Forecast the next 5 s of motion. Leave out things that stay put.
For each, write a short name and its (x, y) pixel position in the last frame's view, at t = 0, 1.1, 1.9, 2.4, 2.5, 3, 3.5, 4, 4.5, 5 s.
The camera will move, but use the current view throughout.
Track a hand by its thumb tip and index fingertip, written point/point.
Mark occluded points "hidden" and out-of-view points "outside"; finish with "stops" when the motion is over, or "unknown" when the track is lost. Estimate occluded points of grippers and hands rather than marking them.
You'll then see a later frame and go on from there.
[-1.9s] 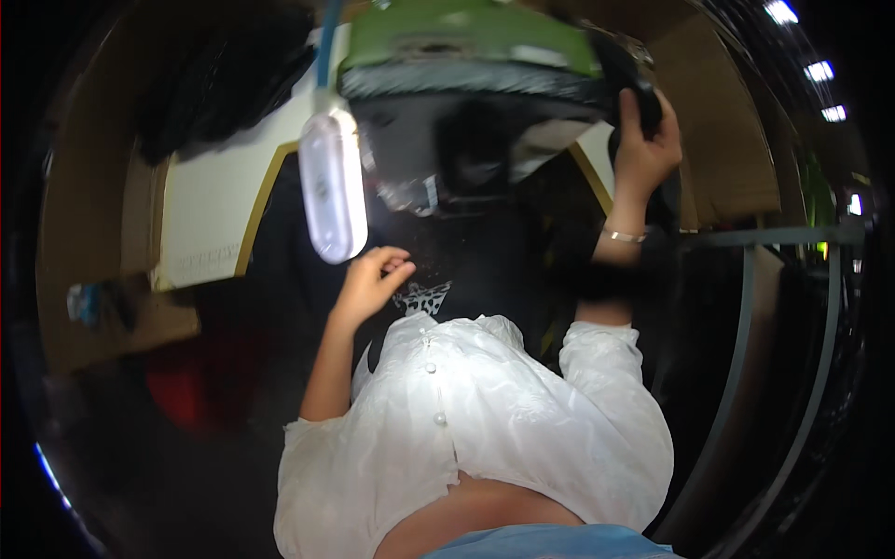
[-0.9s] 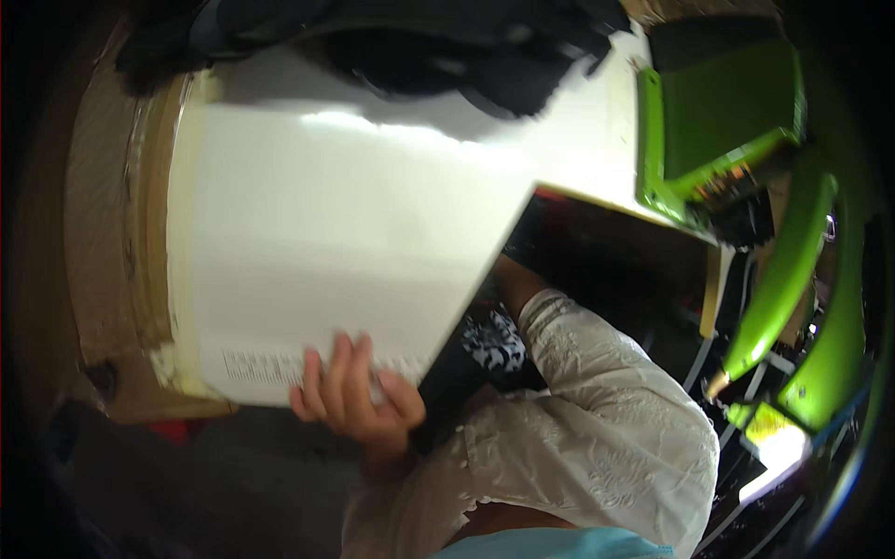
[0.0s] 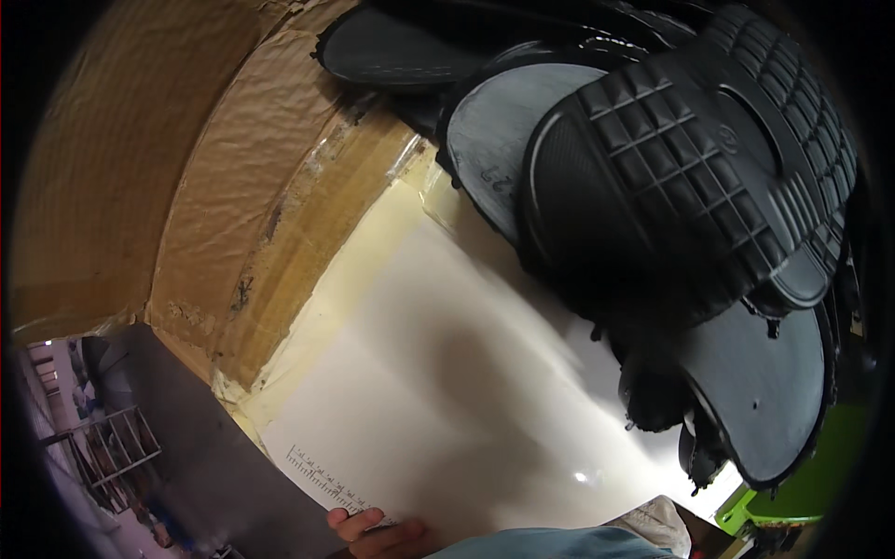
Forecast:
black rubber shoe sole: hidden hidden (590, 539) (585, 546) (581, 538) (575, 528) (609, 531) (530, 540) hidden hidden
black rubber shoe sole: hidden hidden hidden hidden (558, 542) (558, 522) (547, 529) (494, 545) hidden hidden
left hand: (410, 537)/(403, 528) (394, 557)/(409, 522) (509, 548)/(525, 554) outside/(581, 521) (570, 556)/(579, 514) (558, 533)/(550, 519) (545, 535)/(543, 509) outside/(457, 547) (464, 431)/(387, 371) (395, 476)/(394, 456)
right hand: (572, 409)/(581, 411) (567, 385)/(581, 382) (607, 555)/(629, 544) outside/(638, 546) (630, 548)/(638, 533) (626, 525)/(624, 517) (655, 548)/(656, 540) (574, 555)/(565, 535) (603, 446)/(600, 439) (598, 383)/(592, 377)

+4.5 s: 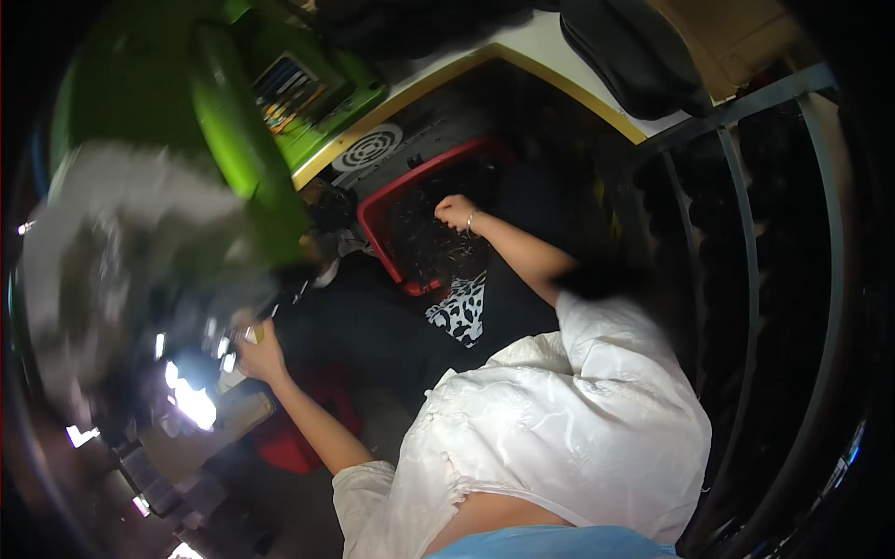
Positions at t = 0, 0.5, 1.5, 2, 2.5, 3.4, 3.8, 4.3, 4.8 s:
black rubber shoe sole: hidden hidden hidden (430, 249) (404, 297) (395, 273) (392, 278) (458, 249) hidden
left hand: (268, 313)/(229, 327) (267, 355)/(225, 337) (267, 353)/(233, 343) (418, 285)/(403, 250) (371, 318)/(378, 288) (358, 306)/(339, 287) (379, 318)/(359, 301) (224, 318)/(194, 328) (228, 308)/(211, 311)
right hand: (436, 216)/(437, 216) (464, 195)/(464, 198) (440, 186)/(445, 175) (460, 217)/(442, 215) (461, 334)/(447, 306) (452, 257)/(433, 230) (420, 275)/(392, 241) (489, 243)/(480, 215) (497, 270)/(489, 248)

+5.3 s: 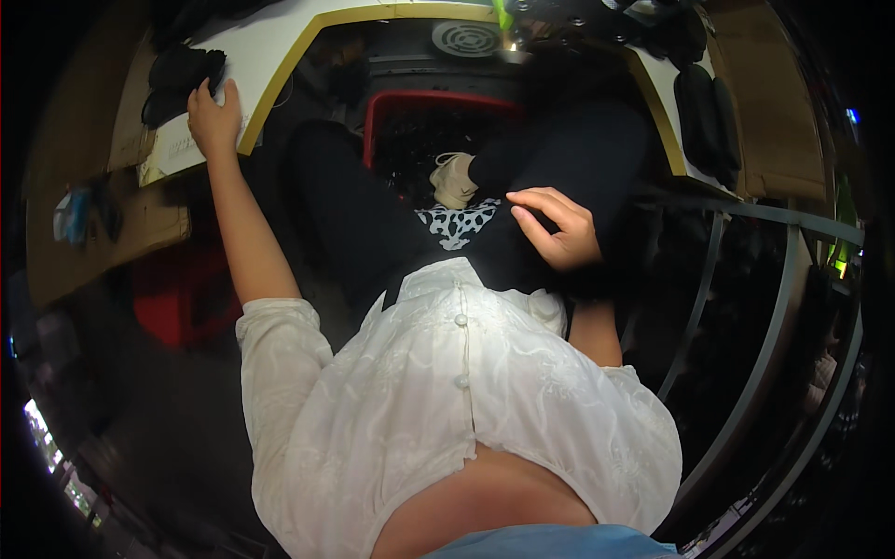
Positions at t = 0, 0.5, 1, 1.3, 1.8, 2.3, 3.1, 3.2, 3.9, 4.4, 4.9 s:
black rubber shoe sole: (187, 68) (187, 68) (187, 68) (187, 68) (192, 64) (224, 86) (520, 112) (539, 101) (536, 94) (485, 105) (540, 113)
left hand: (230, 80)/(205, 77) (232, 80)/(208, 77) (232, 81)/(208, 83) (230, 85)/(206, 92) (257, 74)/(222, 81) (264, 107)/(250, 111) (516, 154)/(507, 133) (542, 134)/(533, 116) (462, 118)/(443, 88) (466, 160)/(461, 125) (515, 134)/(491, 108)
right hand: (520, 213)/(515, 198) (519, 200)/(512, 186) (511, 198)/(504, 187) (523, 181)/(518, 170) (546, 182)/(542, 171) (553, 189)/(547, 179) (518, 150)/(521, 130) (513, 156)/(517, 129) (602, 133)/(610, 89) (506, 115)/(511, 76) (600, 172)/(597, 151)

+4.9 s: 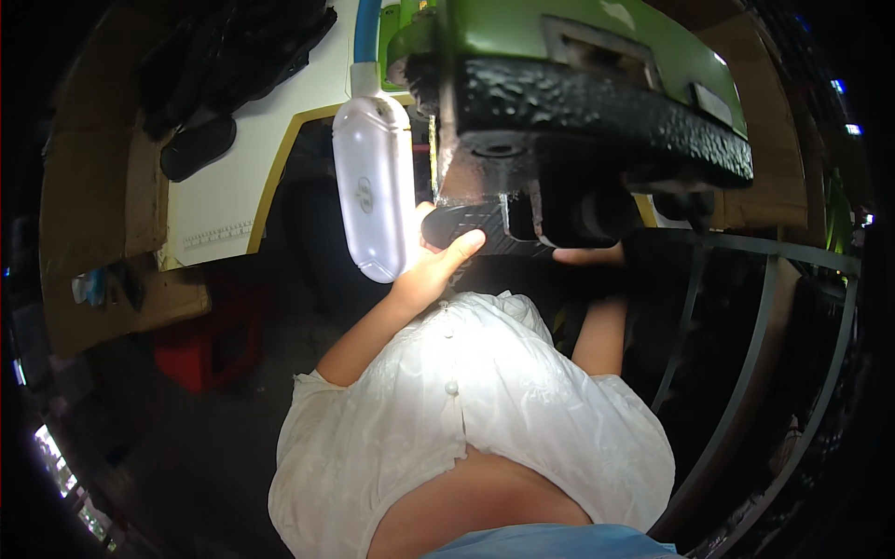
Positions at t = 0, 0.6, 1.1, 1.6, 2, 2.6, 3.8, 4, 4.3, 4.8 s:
black rubber shoe sole: (492, 231) (429, 233) (656, 176) (687, 155) stops
black rubber shoe sole: (197, 148) (197, 148) (197, 148) (204, 161) (428, 233) (475, 244) (475, 239) (490, 233) (464, 229) (491, 251)
left hand: (477, 241)/(456, 213) (380, 255)/(373, 224) (360, 183)/(350, 167) (262, 176)/(234, 152) (373, 233)/(362, 225) (479, 241)/(468, 225) (490, 232)/(483, 207) (473, 234)/(460, 212) (401, 245)/(389, 211) (472, 290)/(474, 262)
right hand: (559, 256)/(558, 233) (460, 235)/(471, 183) (658, 181)/(679, 177) (661, 180)/(675, 171) (495, 221)/(506, 191) (503, 286)/(502, 240) (496, 261)/(495, 220) (554, 257)/(552, 237) (528, 235)/(526, 209) (474, 234)/(472, 196)

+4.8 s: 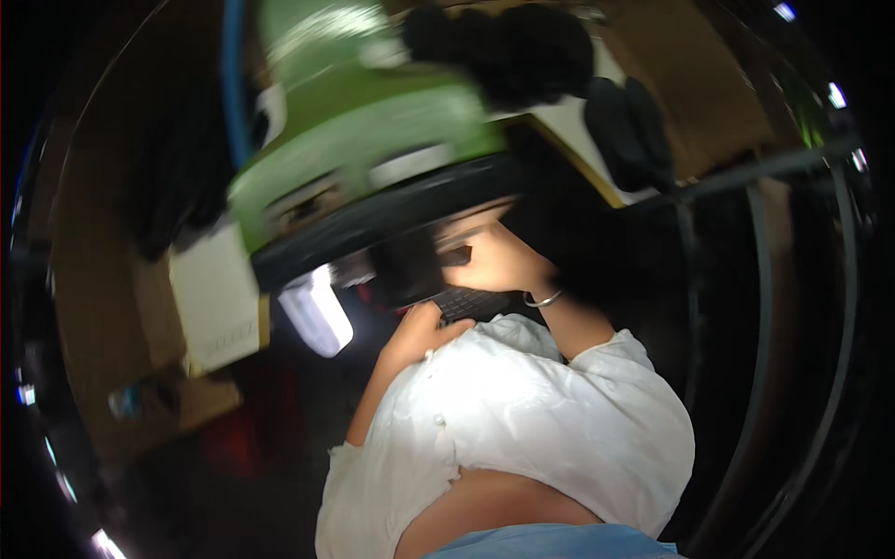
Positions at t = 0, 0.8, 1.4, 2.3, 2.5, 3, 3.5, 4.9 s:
black rubber shoe sole: (459, 291) (632, 128) (630, 129) (628, 130) (628, 130) (628, 130) hidden hidden
black rubber shoe sole: hidden hidden (221, 229) (482, 267) (465, 261) (438, 280) (473, 262) (673, 109)
left hand: (468, 326)/(464, 300) (312, 221)/(292, 206) (264, 228)/(250, 218) (437, 287)/(425, 267) (410, 290)/(395, 270) (447, 292)/(434, 273) (467, 276)/(454, 255) (492, 287)/(491, 276)
right hand: (444, 279)/(433, 246) (627, 174)/(632, 161) (554, 197)/(554, 189) (529, 281)/(517, 253) (508, 264)/(499, 233) (426, 284)/(421, 205) (534, 265)/(534, 248) (676, 145)/(687, 134)

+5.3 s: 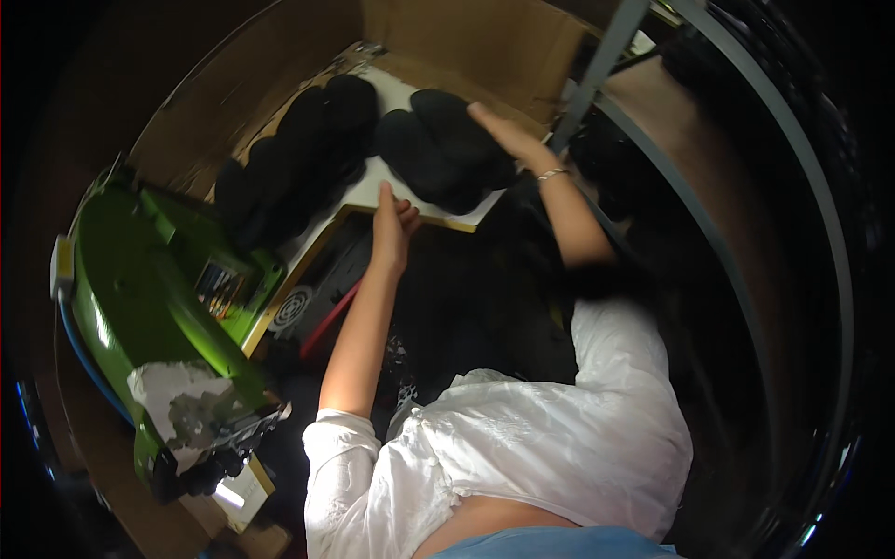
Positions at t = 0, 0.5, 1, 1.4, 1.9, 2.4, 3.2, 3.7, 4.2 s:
double stack of black soles: (445, 151) (459, 175) (695, 149) (702, 149) (697, 142) stops
double stack of black soles: (329, 133) (329, 133) (329, 133) (329, 133) (329, 133) (334, 121) (346, 115) (584, 161) (768, 250)
left hand: (381, 185)/(399, 195) (434, 192)/(442, 193) (687, 118)/(673, 123) (686, 136)/(656, 109) (345, 166)/(326, 181) (315, 127)/(338, 136) (339, 109)/(345, 122) (569, 237)/(545, 175) (768, 225)/(750, 209)
right hand: (471, 116)/(470, 126) (497, 169)/(502, 158) (730, 167)/(715, 159) (742, 160)/(735, 158) (400, 109)/(408, 110) (358, 98)/(367, 106) (376, 111)/(393, 84) (636, 239)/(643, 179) (792, 274)/(779, 257)

